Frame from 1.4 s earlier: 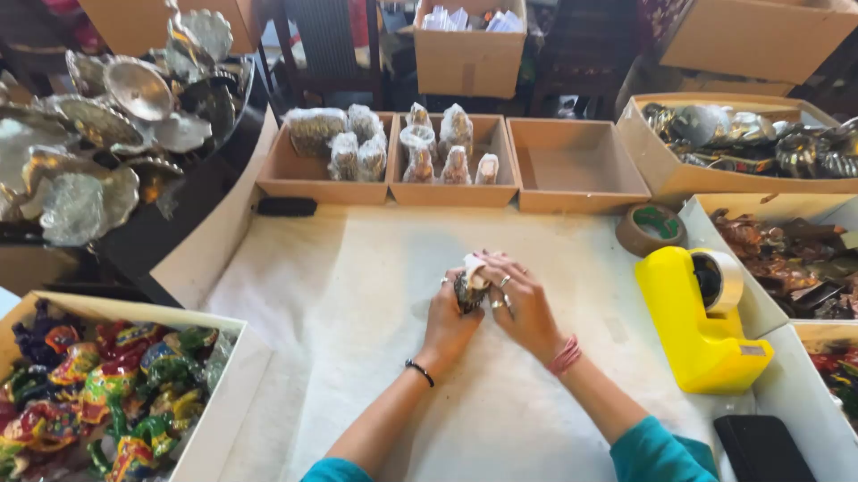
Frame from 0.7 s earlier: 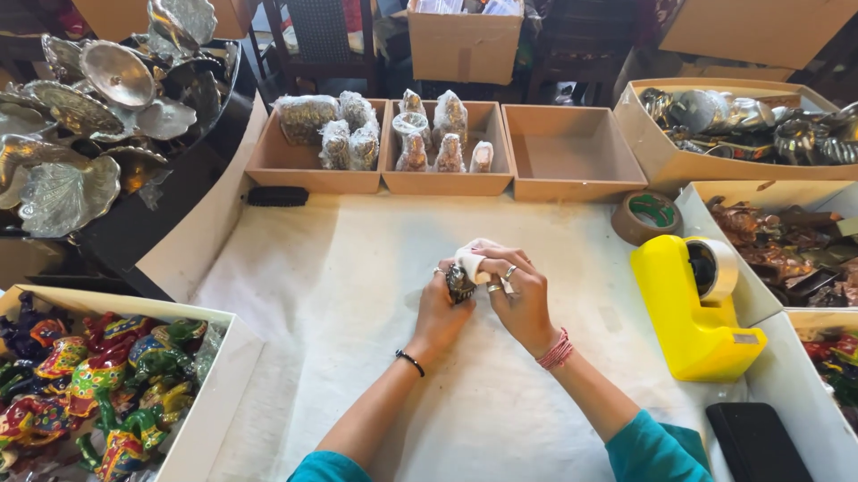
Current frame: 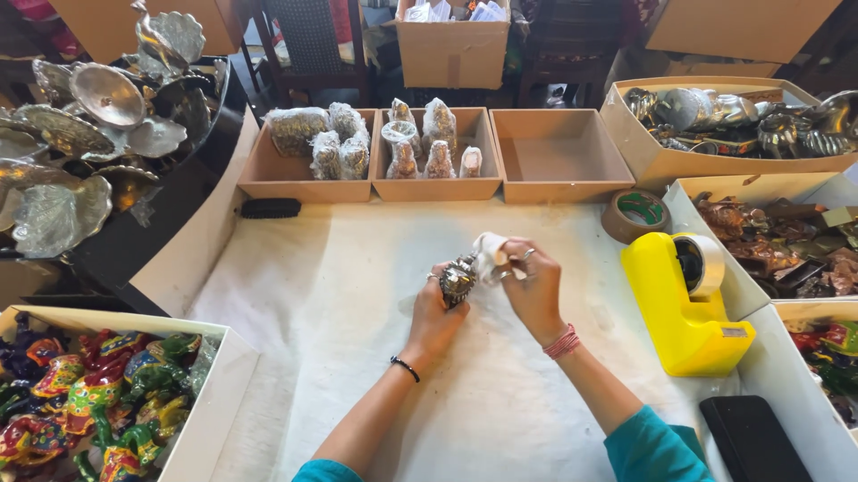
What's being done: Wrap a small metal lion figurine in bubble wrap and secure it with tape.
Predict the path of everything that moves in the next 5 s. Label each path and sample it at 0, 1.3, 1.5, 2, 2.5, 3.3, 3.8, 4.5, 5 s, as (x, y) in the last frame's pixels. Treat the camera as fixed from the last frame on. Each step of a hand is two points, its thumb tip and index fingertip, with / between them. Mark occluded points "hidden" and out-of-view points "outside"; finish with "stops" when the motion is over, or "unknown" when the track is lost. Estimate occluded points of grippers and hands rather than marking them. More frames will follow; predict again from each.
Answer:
small metal lion figurine: (457, 280) (462, 286) (455, 297) (453, 297) (458, 282) (457, 282) (458, 280) (460, 281) (451, 293)
small white cloth: (491, 254) (462, 258) (452, 267) (452, 274) (466, 258) (482, 263) (476, 259) (487, 257) (443, 264)
right hand: (500, 263)/(497, 249) (489, 269)/(477, 256) (480, 287)/(461, 276) (479, 288)/(465, 280) (488, 261)/(475, 253) (484, 256)/(483, 257) (481, 255)/(472, 247) (497, 247)/(489, 242) (465, 284)/(445, 272)

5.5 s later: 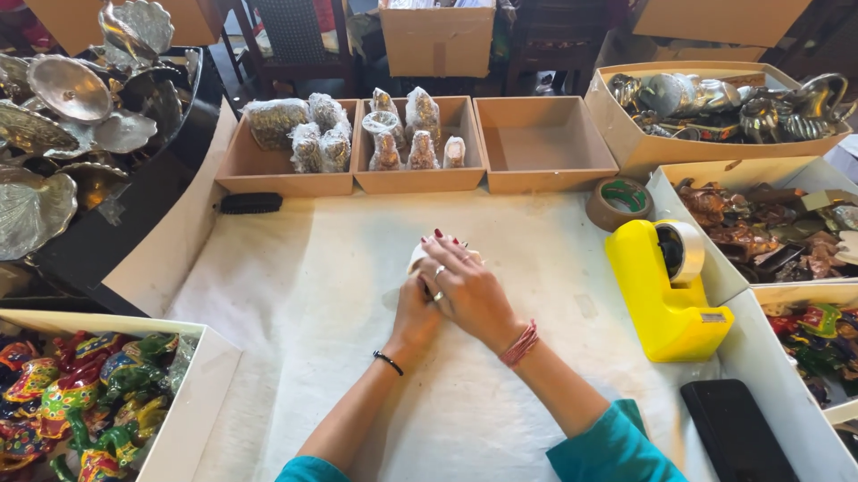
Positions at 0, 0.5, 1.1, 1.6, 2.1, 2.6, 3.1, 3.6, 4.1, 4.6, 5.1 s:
small metal lion figurine: (430, 287) (440, 250) (435, 271) (430, 262) (448, 266) (448, 268) (436, 264) (419, 256) stops
small white cloth: (421, 256) (435, 267) (447, 251) (448, 252) (465, 254) (465, 259) (456, 259) (445, 263) stops
left hand: (452, 288)/(452, 272) (445, 281)/(438, 259) (446, 286)/(438, 251) (454, 289)/(429, 245) (450, 296)/(440, 251) (453, 302)/(440, 253) (449, 293)/(426, 248) (435, 291)/(410, 247) (435, 287)/(426, 255) stops
right hand: (427, 278)/(422, 263) (425, 324)/(428, 273) (425, 309)/(447, 247) (427, 313)/(452, 241) (449, 288)/(452, 259) (444, 291)/(448, 257) (437, 298)/(445, 256) (430, 305)/(447, 256) (431, 306)/(451, 257) (434, 302)/(451, 251) (434, 307)/(444, 253)

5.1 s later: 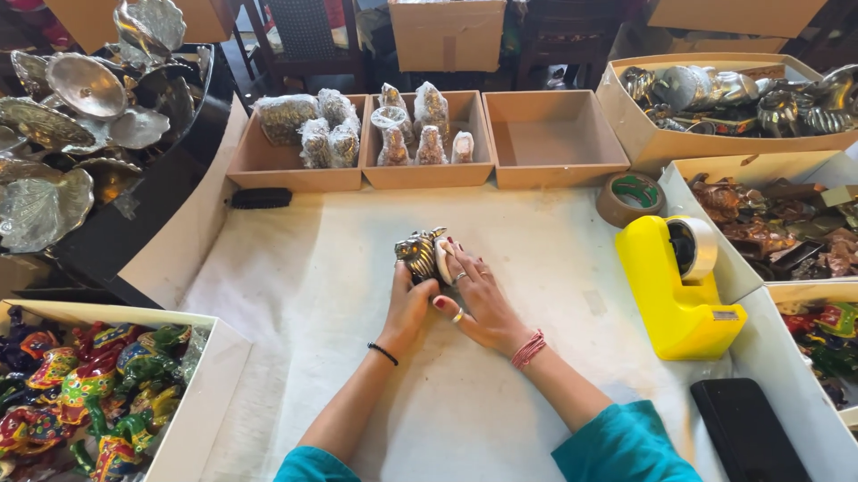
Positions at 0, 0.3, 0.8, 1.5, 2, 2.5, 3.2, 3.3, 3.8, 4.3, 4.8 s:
small metal lion figurine: (418, 254) (433, 262) (415, 252) (427, 258) (412, 257) (409, 260) (425, 255) (415, 253) (422, 251) (456, 278) (459, 253)
small white cloth: (442, 258) (455, 258) (444, 260) (451, 265) (440, 261) (435, 265) (447, 258) (427, 270) (428, 268) (455, 260) (487, 247)
left hand: (435, 285)/(427, 256) (446, 292)/(435, 244) (430, 280)/(425, 252) (441, 283)/(431, 252) (414, 255)/(419, 246) (406, 249)/(417, 235) (433, 258)/(434, 241) (408, 249)/(421, 244) (406, 253)/(411, 231) (443, 268)/(421, 230) (456, 275)/(435, 238)
right hand: (436, 302)/(448, 248) (437, 304)/(456, 249) (434, 300)/(449, 250) (438, 287)/(452, 247) (427, 304)/(446, 249) (426, 309)/(437, 258) (426, 318)/(449, 252) (419, 328)/(431, 262) (418, 324)/(429, 257) (445, 301)/(447, 250) (477, 270)/(484, 239)

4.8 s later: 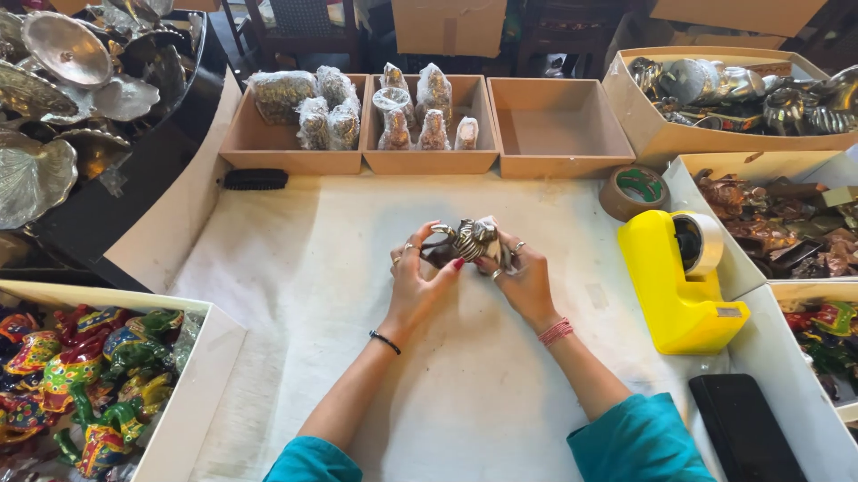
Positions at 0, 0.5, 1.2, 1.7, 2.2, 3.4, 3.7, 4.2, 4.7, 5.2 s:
small metal lion figurine: (463, 242) (457, 243) (464, 245) (466, 248) (466, 246) (452, 246) (445, 251) (455, 248) (453, 234) (465, 238)
small white cloth: (491, 237) (482, 228) (481, 221) (490, 235) (492, 242) (490, 205) (476, 221) (479, 213) (462, 252) (459, 264)
left hand: (459, 265)/(438, 226) (465, 270)/(449, 232) (463, 273)/(454, 248) (458, 275)/(454, 250) (458, 270)/(451, 242) (452, 268)/(444, 243) (453, 270)/(447, 243) (454, 272)/(447, 243) (445, 278)/(437, 237) (455, 278)/(451, 236)
right hand: (480, 260)/(488, 228) (488, 267)/(483, 228) (484, 260)/(485, 225) (484, 264)/(486, 230) (478, 270)/(486, 229) (497, 255)/(499, 216) (490, 263)/(473, 222) (476, 257)/(484, 209) (469, 287)/(458, 250) (465, 282)/(449, 259)

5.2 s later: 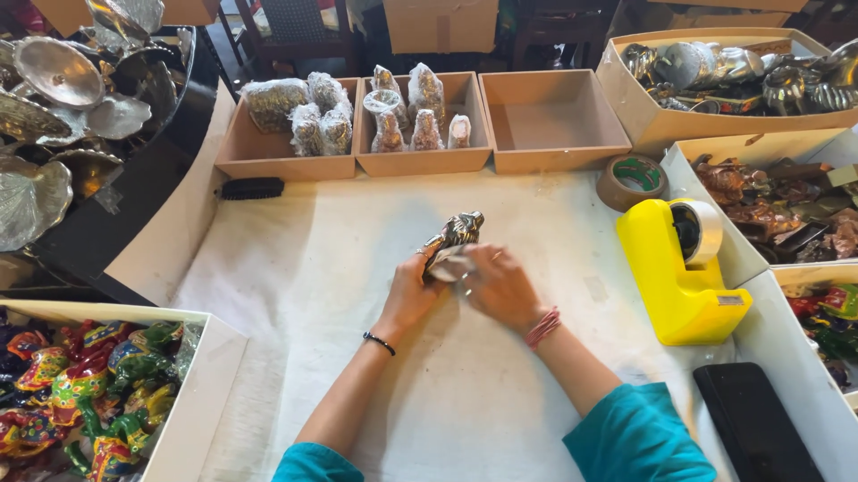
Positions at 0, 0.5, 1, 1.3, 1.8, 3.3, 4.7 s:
small metal lion figurine: (456, 237) (456, 235) (448, 253) (450, 257) (456, 244) (458, 242) (447, 259)
small white cloth: (449, 264) (460, 257) (460, 241) (451, 244) (486, 238) (483, 252) (455, 218)
left hand: (448, 278)/(442, 235) (453, 276)/(447, 250) (453, 277)/(449, 246) (452, 278)/(451, 255) (454, 278)/(449, 242) (455, 277)/(450, 244) (455, 279)/(448, 251)
right hand: (456, 282)/(438, 260) (473, 277)/(460, 251) (475, 259)/(463, 228) (470, 259)/(451, 239) (492, 251)/(493, 240) (480, 263)/(481, 255) (458, 237)/(448, 219)

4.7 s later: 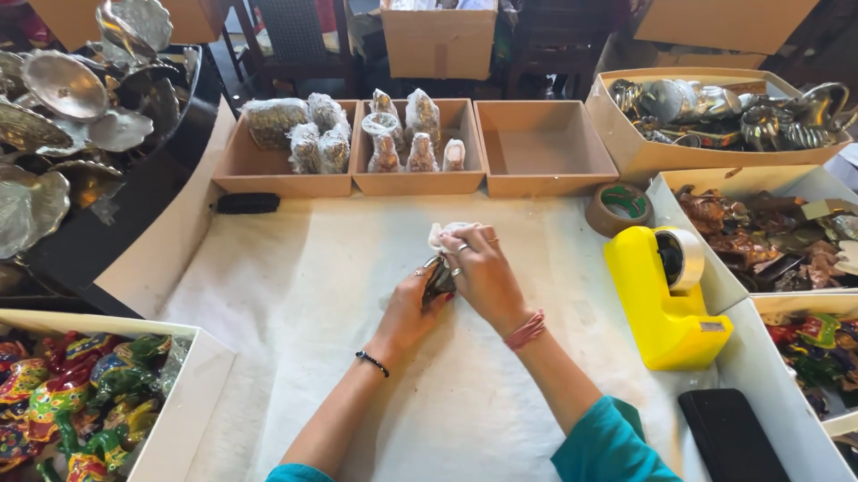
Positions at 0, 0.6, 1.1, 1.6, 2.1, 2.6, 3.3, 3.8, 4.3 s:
small metal lion figurine: (440, 276) (437, 279) (450, 265) stops
small white cloth: (448, 236) (447, 239) (466, 230) (476, 248) (482, 258) (476, 247) (481, 249) (476, 263) (473, 251)
right hand: (450, 255)/(441, 238) (447, 258)/(444, 250) (487, 242)/(480, 228) (478, 257)/(477, 243) (482, 255)/(488, 247) (481, 255)/(484, 243) (483, 247)/(481, 238) (481, 268)/(478, 257) (478, 254)/(477, 246)

